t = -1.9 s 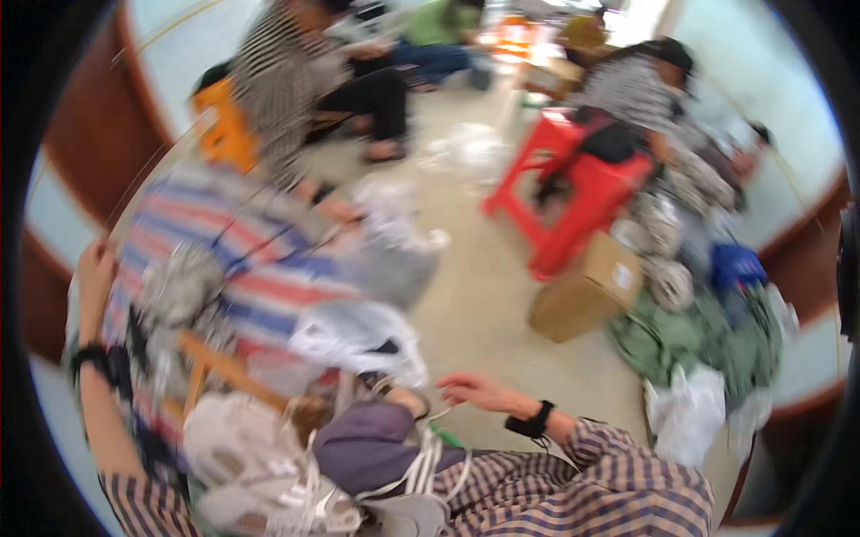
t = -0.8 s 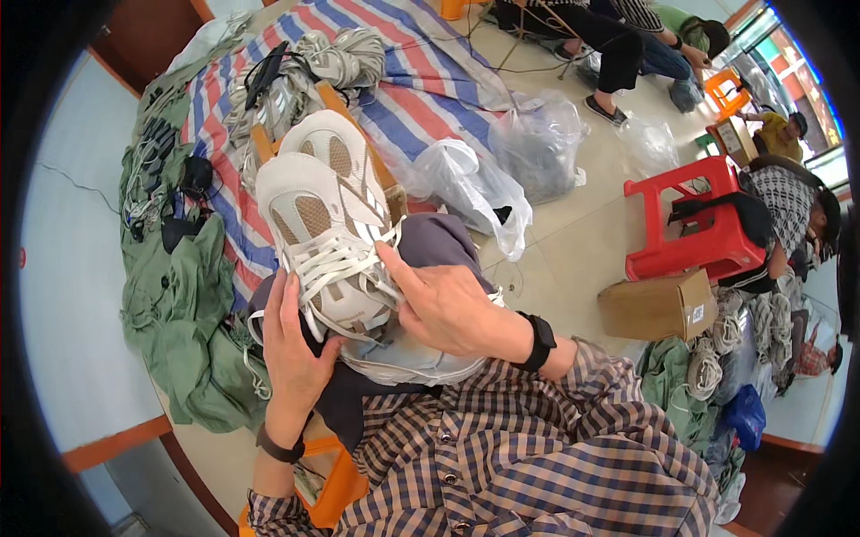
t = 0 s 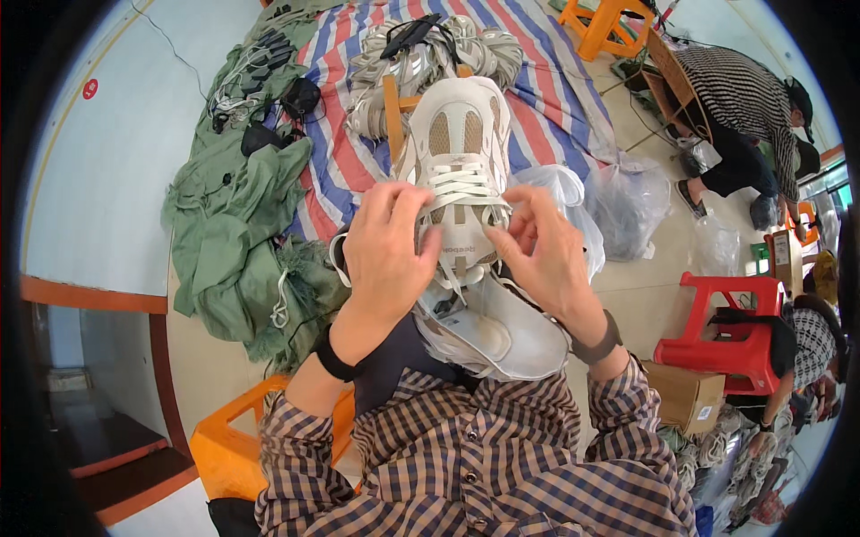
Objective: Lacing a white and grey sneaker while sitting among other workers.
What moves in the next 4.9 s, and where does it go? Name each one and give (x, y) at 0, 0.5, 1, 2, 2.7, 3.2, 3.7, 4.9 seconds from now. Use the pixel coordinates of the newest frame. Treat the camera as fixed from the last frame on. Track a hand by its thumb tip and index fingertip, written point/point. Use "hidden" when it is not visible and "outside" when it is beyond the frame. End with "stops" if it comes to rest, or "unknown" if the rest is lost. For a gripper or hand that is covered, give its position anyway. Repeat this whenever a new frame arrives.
white and grey sneaker: (457, 181) (456, 183) (462, 178) (410, 168) (419, 173) (436, 176) (416, 169) (412, 171)
white shoelace: (460, 191) (460, 192) (473, 181) (434, 174) (451, 181) (451, 180) (430, 173) (436, 168)
left hand: (430, 227)/(427, 198) (404, 194)/(414, 182) (430, 258)/(443, 247) (383, 210)/(393, 208) (423, 245)/(430, 261) (409, 259)/(419, 264) (403, 270)/(408, 262) (407, 270)/(410, 262)
right hand: (497, 232)/(511, 205) (499, 241)/(498, 232) (517, 254)/(508, 229) (465, 221)/(465, 203) (493, 168)/(481, 169) (494, 197)/(478, 181) (457, 227)/(453, 213) (415, 222)/(420, 202)

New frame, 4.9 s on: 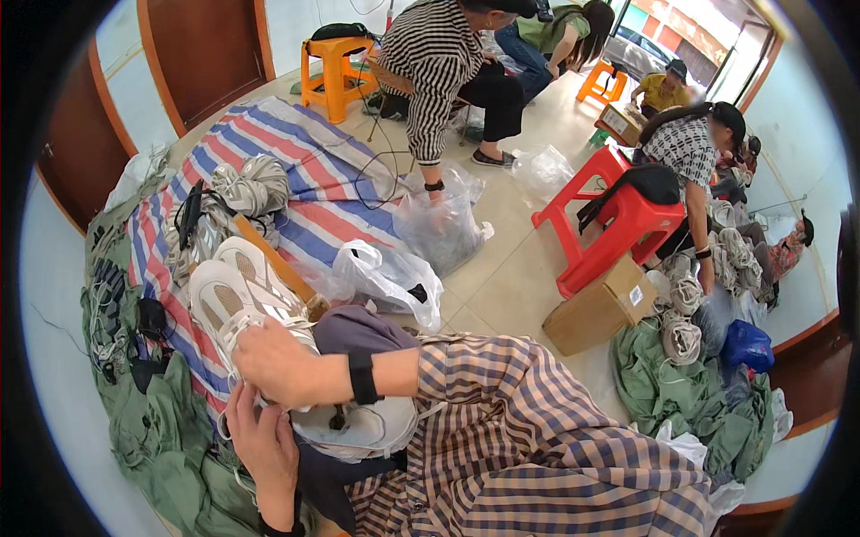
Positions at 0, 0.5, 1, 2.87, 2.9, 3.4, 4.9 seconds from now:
white and grey sneaker: (245, 336) (273, 313) (275, 313) (283, 325) (283, 325) (268, 317) (268, 316)
left hand: (278, 417)/(275, 410) (283, 411)/(276, 407) (284, 410)/(278, 407) (248, 366)/(244, 365) (248, 364)/(244, 364) (254, 366)/(246, 354) (255, 370)/(248, 365)
right hand: (260, 379)/(253, 362) (299, 352)/(281, 340) (284, 338)/(283, 336) (182, 325)/(187, 322) (184, 327)/(189, 324) (289, 351)/(285, 340) (289, 338)/(290, 331)

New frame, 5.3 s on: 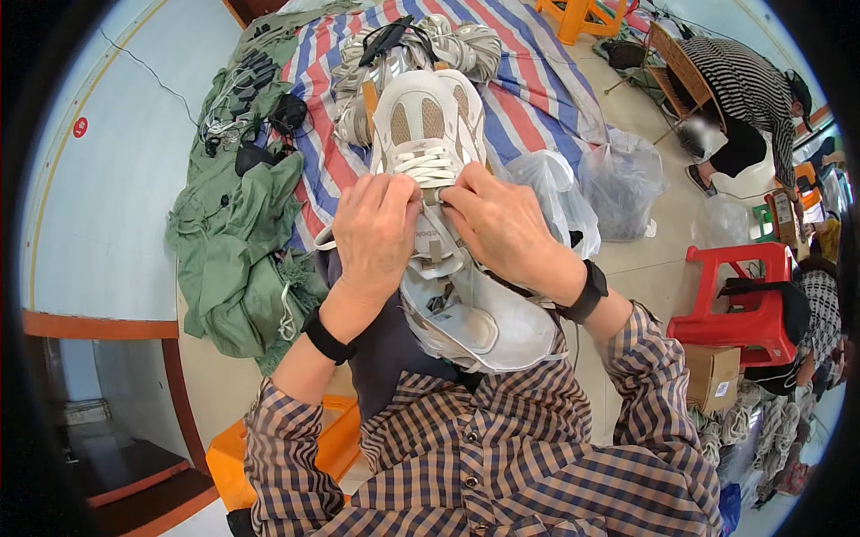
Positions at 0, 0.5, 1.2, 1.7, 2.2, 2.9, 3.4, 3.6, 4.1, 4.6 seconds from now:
white shoelace: (425, 170) (427, 174) (423, 185) (427, 185) (423, 180) (412, 180) (429, 187) (429, 188) (431, 184) (432, 191)
left hand: (410, 200)/(410, 194) (411, 219)/(424, 206) (373, 222)/(380, 206) (193, 307)/(188, 295) (391, 220)/(391, 201) (378, 208)/(370, 194) (388, 203)/(388, 202) (378, 212)/(397, 193) (394, 189)/(395, 182) (391, 197)/(393, 195)
right hand: (456, 214)/(460, 209) (469, 207)/(466, 194) (474, 193)/(469, 195) (689, 262)/(691, 264) (456, 208)/(463, 198) (438, 196)/(435, 186) (495, 224)/(488, 213) (501, 227)/(494, 216) (496, 239)/(495, 240) (521, 241)/(516, 255)

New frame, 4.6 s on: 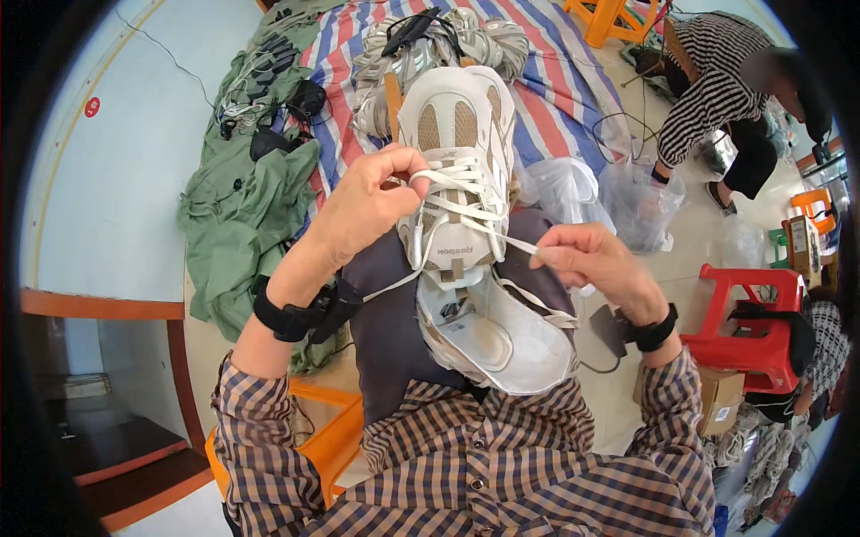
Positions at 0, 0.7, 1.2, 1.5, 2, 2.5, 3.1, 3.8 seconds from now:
white shoelace: (456, 196) (454, 190) (450, 184) (427, 190) (433, 187) (445, 192) stops
left hand: (411, 199)/(413, 197) (434, 240)/(423, 208) (403, 212)/(407, 190) (404, 212)/(411, 188) (405, 215)/(414, 187) (424, 215)/(424, 193) (395, 192)/(398, 177) (432, 221)/(427, 237)
right hand: (544, 255)/(537, 268) (561, 275)/(560, 285) (479, 227)/(487, 205) (437, 229)/(443, 205) (448, 208)/(454, 196) (463, 174)/(468, 190) (517, 247)/(516, 268) (512, 255)/(505, 275)

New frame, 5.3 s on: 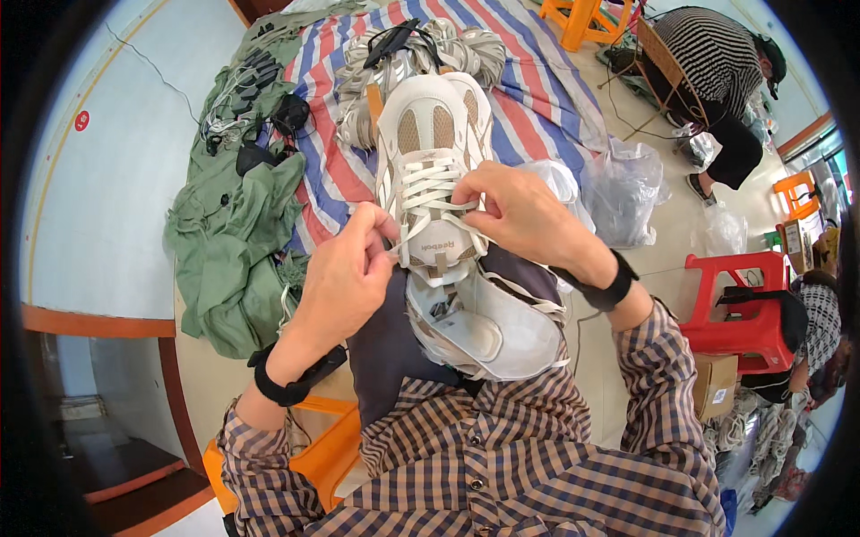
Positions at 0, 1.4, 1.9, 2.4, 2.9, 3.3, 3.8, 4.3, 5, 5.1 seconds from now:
left hand: (383, 256)/(386, 235) (383, 251)/(386, 244) (416, 227)/(414, 208) (408, 217)/(410, 205) (410, 225)/(409, 215) (409, 211)/(405, 206) (362, 209)/(357, 206) (409, 241)/(407, 201) (405, 238)/(404, 211) (407, 234)/(410, 219)
right hand: (474, 218)/(468, 202) (480, 232)/(471, 218) (470, 230)/(466, 215) (474, 228)/(471, 203) (464, 224)/(462, 204) (458, 210)/(461, 203) (460, 238)/(461, 185) (483, 237)/(468, 188) (469, 226)/(469, 217) (469, 224)/(469, 219)

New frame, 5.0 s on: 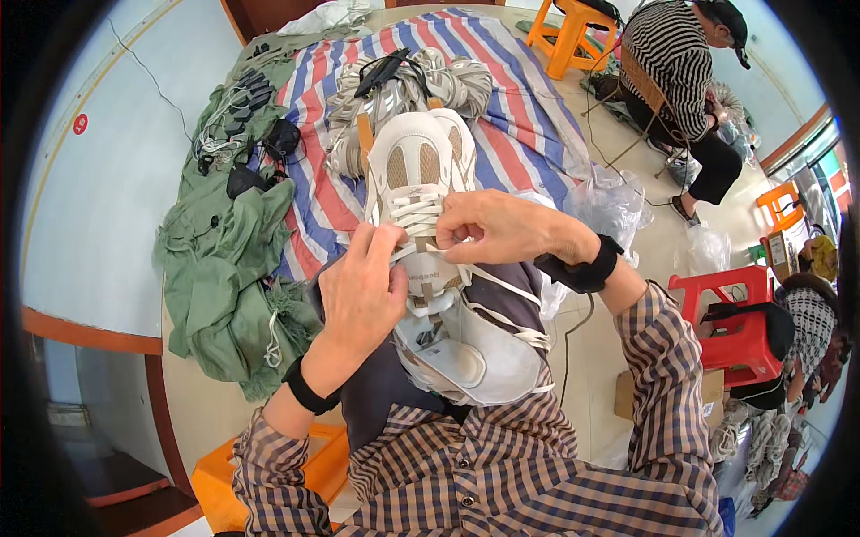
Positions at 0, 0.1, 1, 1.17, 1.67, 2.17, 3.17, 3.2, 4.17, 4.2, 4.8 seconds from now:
white and grey sneaker: (418, 211) (419, 208) (419, 211) (423, 203) (444, 153) (439, 174) (414, 184) (415, 184) (420, 182) (420, 183) (427, 179)
white shoelace: (418, 220) (419, 218) (422, 222) (423, 206) (434, 147) (427, 183) (421, 183) (422, 183) (422, 181) (422, 182) (409, 177)
left hand: (395, 266)/(395, 240) (396, 263)/(400, 248) (381, 251)/(367, 254) (397, 236)/(371, 219) (407, 170)/(400, 162) (161, 238)/(163, 221) (396, 249)/(402, 227) (407, 249)/(413, 225) (416, 259)/(416, 241) (411, 259)/(411, 245) (375, 207)/(377, 201)
right hand: (457, 255)/(456, 246) (457, 253)/(457, 248) (498, 241)/(498, 233) (462, 259)/(467, 205) (485, 192)/(472, 155) (703, 206)/(695, 193) (468, 204)/(468, 201) (468, 202)/(467, 200) (448, 204)/(457, 202) (451, 206)/(460, 204) (423, 186)/(432, 187)

